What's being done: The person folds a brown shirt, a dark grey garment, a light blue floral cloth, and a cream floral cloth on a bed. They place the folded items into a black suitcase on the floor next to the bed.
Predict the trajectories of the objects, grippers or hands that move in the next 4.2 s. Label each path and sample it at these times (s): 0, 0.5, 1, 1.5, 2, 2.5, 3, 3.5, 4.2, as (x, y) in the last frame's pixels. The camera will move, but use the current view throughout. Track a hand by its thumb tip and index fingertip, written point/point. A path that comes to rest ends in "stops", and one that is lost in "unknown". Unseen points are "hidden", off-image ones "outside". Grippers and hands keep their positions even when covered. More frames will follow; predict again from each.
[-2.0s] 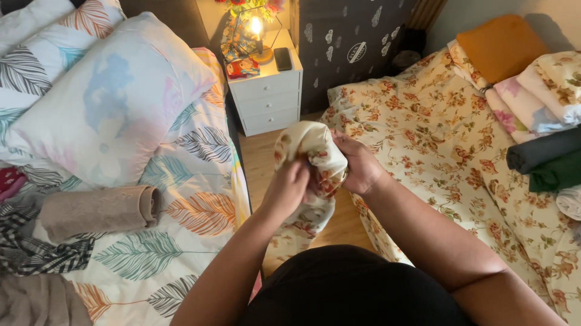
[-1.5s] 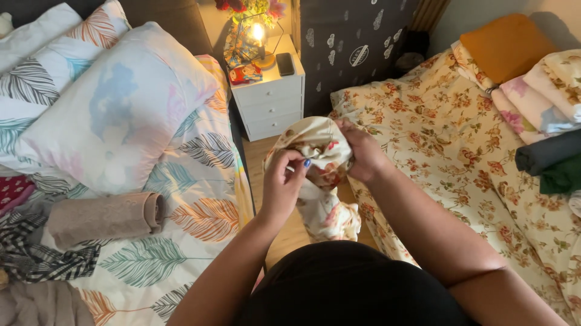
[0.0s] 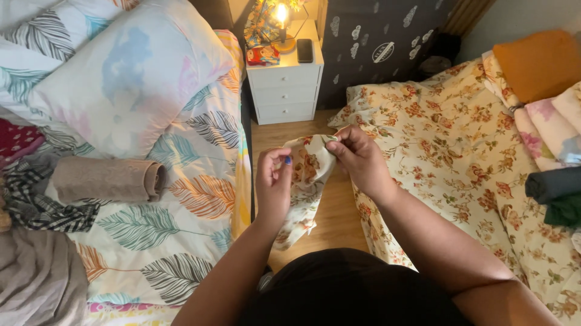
cream floral cloth: (307, 181) (317, 179) (315, 176) (297, 182) (383, 138) (376, 133) (316, 162) (264, 165) outside
left hand: (291, 162)/(289, 154) (289, 160)/(285, 154) (293, 170)/(290, 166) (291, 167)/(279, 145) (358, 152)/(343, 138) (334, 116)/(332, 113) (310, 153)/(300, 148) (244, 199)/(225, 191) outside
right hand: (333, 143)/(334, 144) (344, 128)/(346, 125) (346, 117)/(350, 111) (309, 147)/(310, 153) (436, 84)/(432, 88) (402, 76)/(395, 82) (312, 163)/(301, 148) (257, 109)/(238, 97) outside

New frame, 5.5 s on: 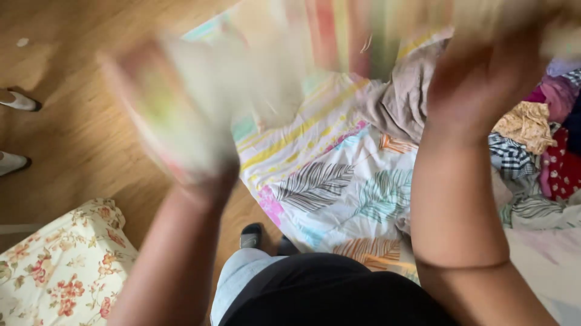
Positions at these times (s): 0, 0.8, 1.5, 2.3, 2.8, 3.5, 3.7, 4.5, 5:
cream floral cloth: (290, 59) (267, 113) (276, 120) (304, 76) (294, 121) (324, 79) (328, 71) (297, 59) (292, 43)
left hand: (230, 78)/(210, 66) (269, 141)/(266, 138) (260, 137)/(250, 145) (232, 118)/(242, 122) (286, 114)/(304, 111) (250, 71)/(258, 66) (250, 64)/(261, 61) (198, 36)/(209, 36) (201, 82)/(204, 87)
right hand: (438, 24)/(433, 31) (304, 126)/(302, 123) (305, 111)/(307, 108) (372, 34)/(367, 33) (340, 104)/(329, 111) (433, 54)/(412, 46) (426, 58)/(416, 48) (405, 25)/(403, 20) (395, 52)/(395, 48)

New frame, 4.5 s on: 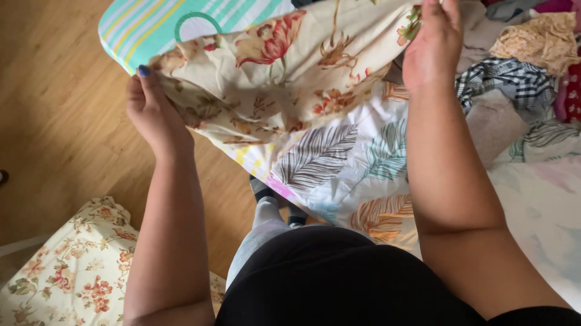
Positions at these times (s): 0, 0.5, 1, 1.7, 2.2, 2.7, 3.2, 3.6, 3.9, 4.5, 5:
cream floral cloth: (286, 72) (272, 40) (273, 82) (275, 92) (271, 94) (262, 100) (292, 137) (300, 147) (305, 145) (304, 143) (315, 160)
left hand: (147, 69)/(161, 64) (169, 116)/(175, 119) (235, 139)/(226, 128) (247, 126)/(248, 123) (252, 105)/(254, 101) (297, 181)/(296, 174) (313, 232)/(310, 224) (317, 262)/(314, 259) (320, 249)/(312, 235) (326, 266)/(324, 264) (327, 273)/(317, 263)
right hand: outside (407, 24)/(405, 17) (340, 95)/(339, 85) (354, 82)/(356, 85) (294, 83)/(281, 73) (314, 121)/(311, 120) (370, 167)/(361, 163) (353, 209)/(346, 202) (353, 194)/(343, 180) (345, 204)/(342, 199) (360, 221)/(351, 217)

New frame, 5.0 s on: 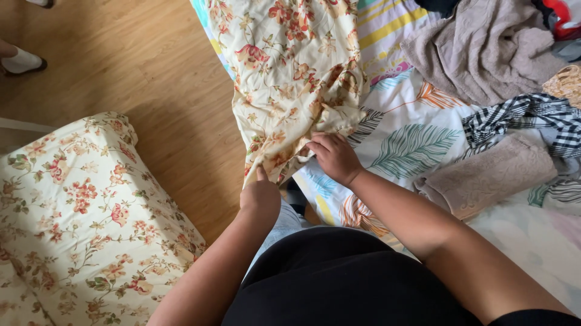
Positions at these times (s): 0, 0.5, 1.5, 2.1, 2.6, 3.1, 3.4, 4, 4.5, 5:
cream floral cloth: (295, 77) (296, 108) (184, 215) outside (133, 325) (140, 320) (130, 315) (108, 307) (218, 268) (311, 202)
left hand: (269, 196)/(264, 187) (251, 219)/(218, 206) outside outside (128, 325)/(105, 311) outside outside outside (206, 294)/(189, 267) (298, 168)/(325, 145)
right hand: (317, 153)/(309, 145) (301, 195)/(292, 191) (167, 292)/(159, 292) (121, 315)/(112, 313) (120, 316)/(110, 315) (130, 304)/(131, 295) (141, 277)/(136, 275) (166, 256)/(146, 256) (248, 254)/(235, 246) (348, 275)/(338, 214)

